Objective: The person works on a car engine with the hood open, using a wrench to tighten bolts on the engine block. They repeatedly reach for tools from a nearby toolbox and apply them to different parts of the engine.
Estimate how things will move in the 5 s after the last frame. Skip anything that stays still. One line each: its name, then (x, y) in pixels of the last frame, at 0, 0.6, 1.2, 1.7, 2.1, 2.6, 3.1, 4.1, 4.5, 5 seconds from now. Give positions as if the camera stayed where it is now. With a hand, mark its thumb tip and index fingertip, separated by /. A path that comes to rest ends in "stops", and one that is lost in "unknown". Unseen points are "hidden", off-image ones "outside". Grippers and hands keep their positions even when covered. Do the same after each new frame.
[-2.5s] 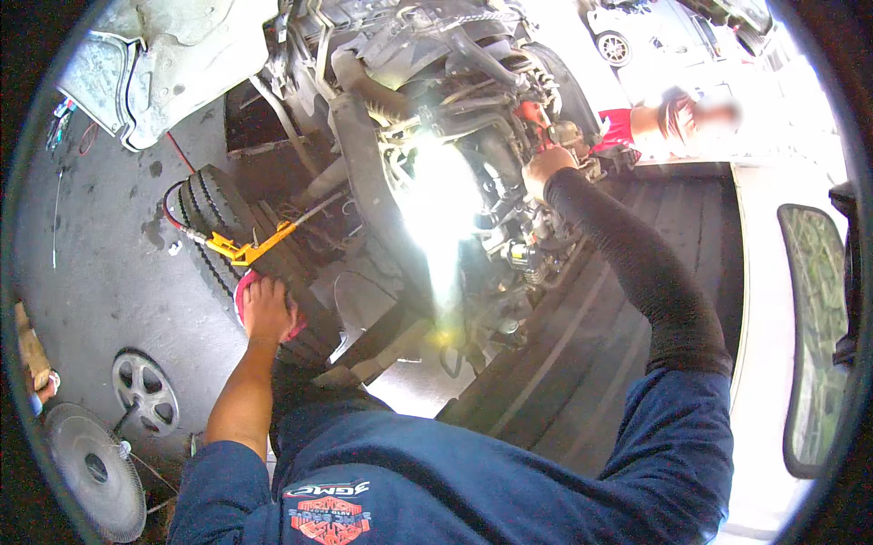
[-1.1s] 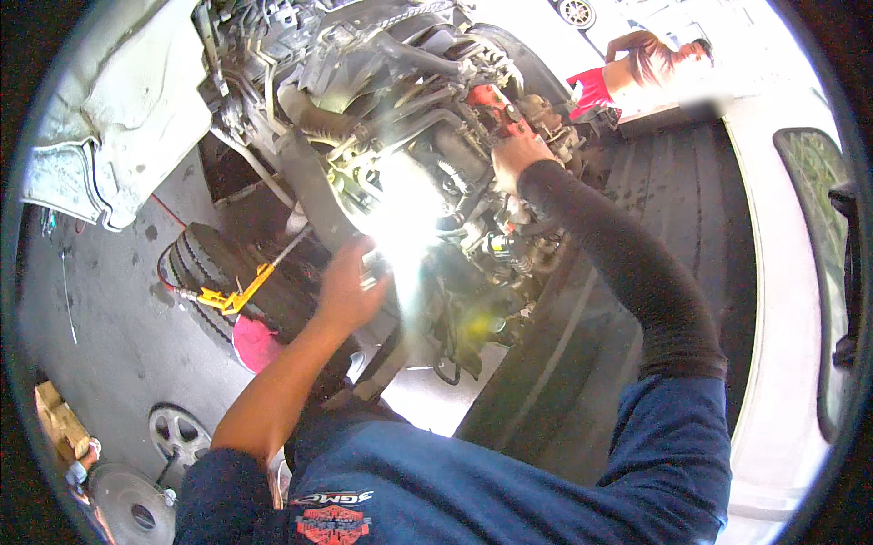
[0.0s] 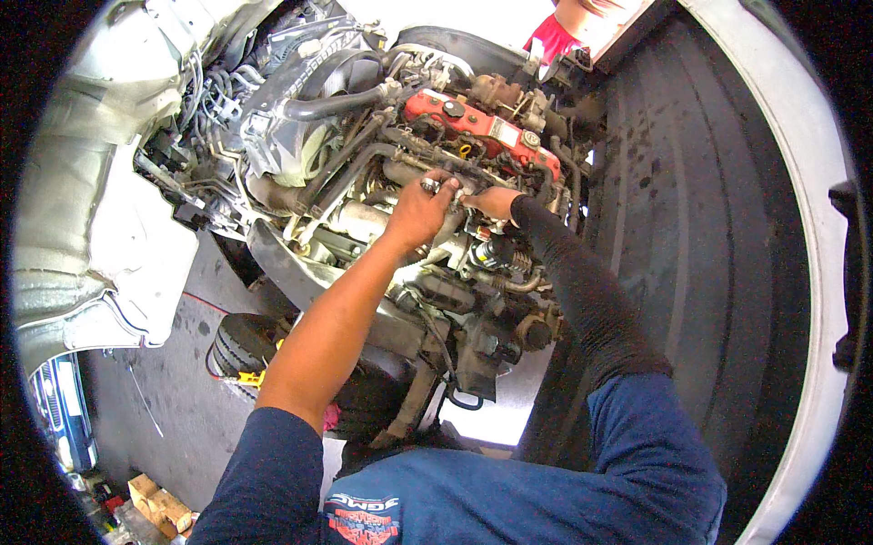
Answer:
silver wrench: (442, 189) (444, 190) (497, 219) (434, 190) (442, 190) (490, 214) (432, 191) (496, 222) (438, 199) (435, 201)
left hand: (454, 181)/(447, 181) (454, 169)/(449, 186) (528, 221)/(517, 214) (420, 170)/(427, 179) (450, 182)/(444, 182) (511, 209)/(498, 213) (424, 171)/(432, 179) (520, 218)/(508, 219) (451, 196)/(443, 195) (412, 175)/(417, 187)
right hand: (459, 205)/(479, 211) (471, 203)/(462, 202) (457, 204)/(458, 208) (452, 198)/(475, 220) (451, 202)/(475, 219) (453, 212)/(462, 213) (452, 199)/(479, 221) (458, 215)/(461, 213) (451, 205)/(460, 211) (453, 199)/(476, 218)

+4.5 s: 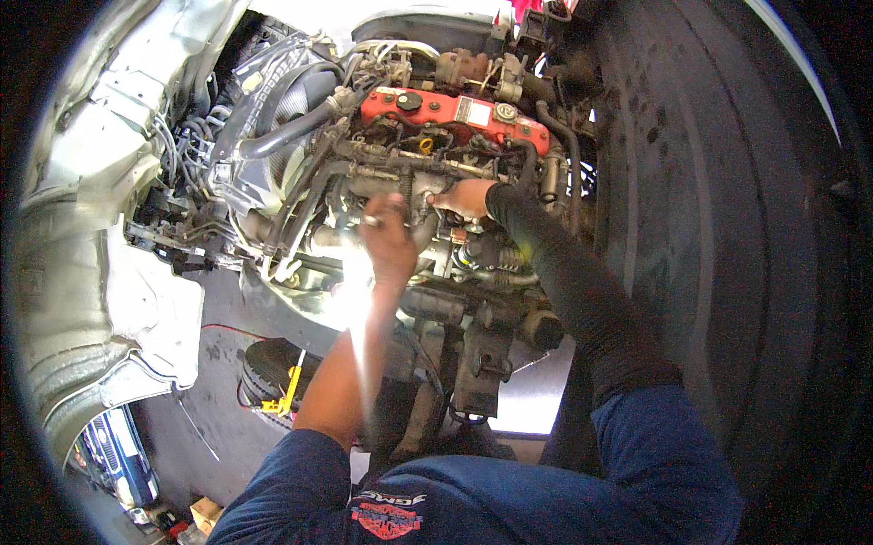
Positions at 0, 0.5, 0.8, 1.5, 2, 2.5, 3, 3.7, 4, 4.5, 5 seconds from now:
silver wrench: (396, 211) (394, 214) (393, 211) (443, 217) hidden hidden hidden (276, 476) (315, 520) (343, 538) (364, 539)
left hand: (408, 205)/(403, 204) (361, 192)/(371, 203) (379, 189)/(382, 194) (477, 209)/(462, 219) (500, 224)/(467, 236) (511, 235)/(488, 242) (520, 217)/(505, 222) (229, 446)/(239, 463) (280, 495)/(287, 506) (303, 515)/(309, 521) (325, 514)/(333, 522)
right hand: (431, 204)/(447, 207) (425, 201)/(460, 214) (427, 203)/(467, 218) (464, 222)/(461, 218) (438, 230)/(444, 226) (433, 226)/(440, 225) (451, 213)/(457, 213) (452, 205)/(461, 202) (447, 220)/(476, 221) (456, 211)/(470, 203) (459, 230)/(472, 212)

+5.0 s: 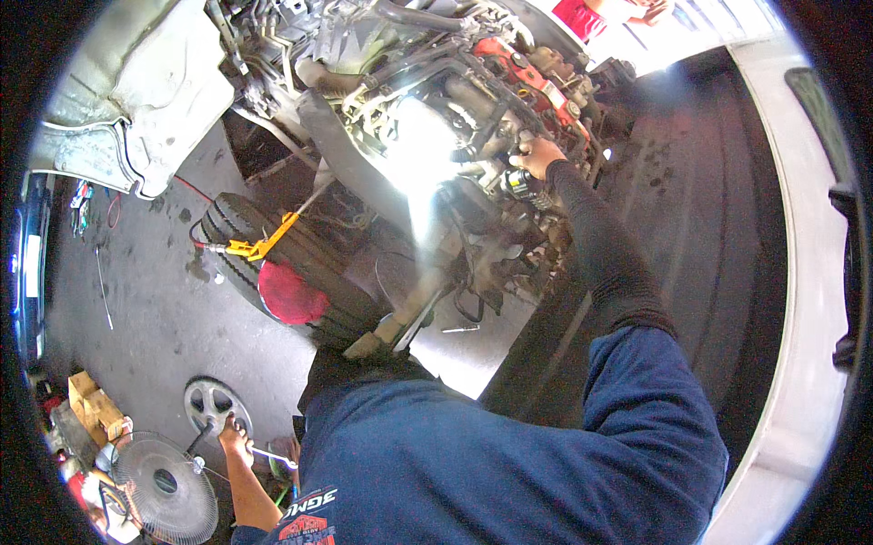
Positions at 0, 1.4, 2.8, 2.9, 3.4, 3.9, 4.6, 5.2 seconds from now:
silver wrench: (265, 454) (282, 515) hidden hidden hidden hidden hidden hidden
left hand: (228, 412)/(234, 425) (264, 516)/(269, 517) outside outside outside outside outside outside
right hand: (511, 163)/(523, 157) (294, 382)/(290, 361) (204, 410)/(209, 399) (207, 407)/(211, 396) (195, 415)/(198, 406) (199, 422)/(203, 414) (197, 427)/(201, 421) (200, 454)/(200, 443)

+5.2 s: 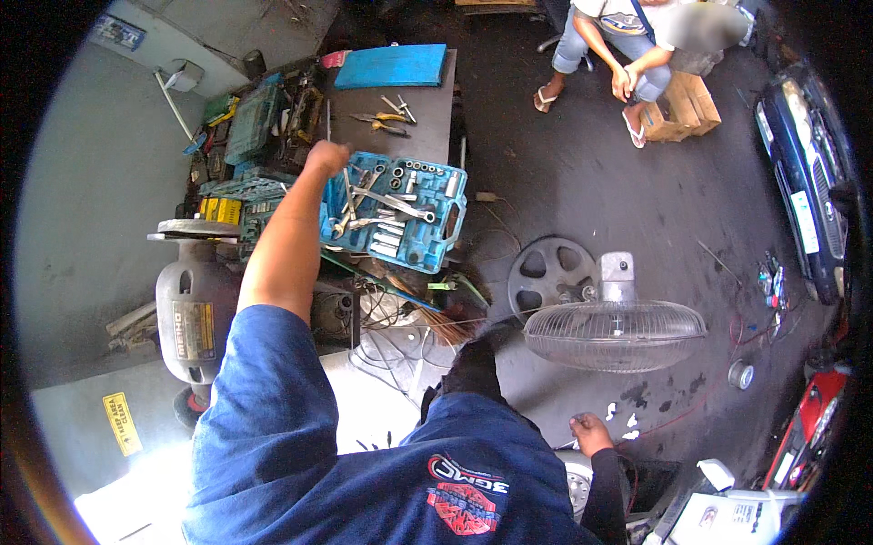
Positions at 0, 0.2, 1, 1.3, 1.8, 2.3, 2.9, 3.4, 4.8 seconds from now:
black-handled ratchet with long extension: hidden (342, 178) (363, 191) (388, 177) (479, 290) (513, 331) (510, 339) (611, 372) outside
chrome deep socket: hidden hidden hidden hidden hidden hidden hidden (528, 223) outside
left hand: (347, 146)/(341, 157) (352, 170)/(331, 179) (350, 170)/(347, 180) (370, 138)/(375, 152) (358, 193)/(350, 186) (383, 202)/(384, 188) (382, 200)/(386, 182) (514, 194)/(520, 199) outside
right hand: (572, 423)/(575, 424) (559, 400)/(567, 393) (369, 224)/(392, 198) (388, 187)/(392, 192) (486, 282)/(478, 286) (522, 332)/(514, 332) (520, 341)/(515, 342) (624, 386)/(616, 381) outside

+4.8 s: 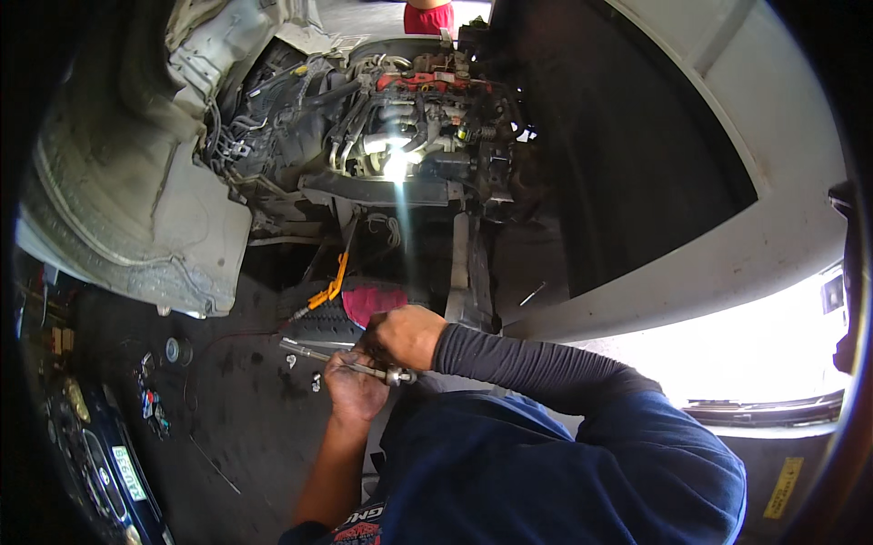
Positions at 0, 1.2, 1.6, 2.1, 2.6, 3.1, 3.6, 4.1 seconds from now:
black-handled ratchet with long extension: (357, 368) (333, 445) (358, 470) (368, 471) (379, 458) (389, 454) stops
chrome deep socket: (289, 345) (286, 425) (307, 453) (314, 452) (323, 437) (332, 432) stops
left hand: (350, 353)/(374, 334) (324, 430)/(333, 437) (346, 454)/(357, 460) (360, 460)/(365, 465) (372, 447)/(378, 452) (385, 443)/(390, 448) (392, 446)/(396, 453) (391, 447)/(394, 452)
right hand: (382, 350)/(381, 343) (486, 165)/(484, 168) (459, 162)/(453, 175) (456, 166)/(452, 178) (455, 166)/(451, 175) stops

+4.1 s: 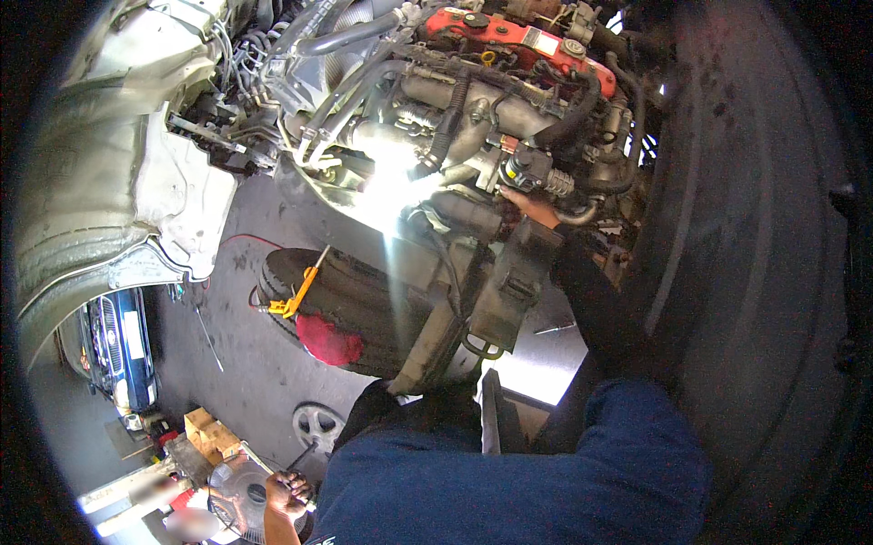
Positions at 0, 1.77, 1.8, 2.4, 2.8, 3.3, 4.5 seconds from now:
black-handled ratchet with long extension: (284, 485) (287, 427) (290, 426) (283, 452) (288, 477) (292, 471) (297, 468)
chrome deep socket: (248, 451) (246, 358) (250, 357) (258, 403) (260, 433) (268, 429) (272, 425)
left hand: (285, 477)/(287, 481) (287, 417)/(318, 394) (287, 415)/(319, 395) (279, 440)/(295, 437) (283, 462)/(293, 464) (293, 461)/(303, 462) (298, 459)/(309, 460)
right hand: (502, 192)/(499, 186) (310, 431)/(302, 416) (313, 424)/(306, 408) (579, 196)/(580, 192) (547, 193)/(545, 174) (549, 206)/(549, 192) (549, 205)/(548, 194)

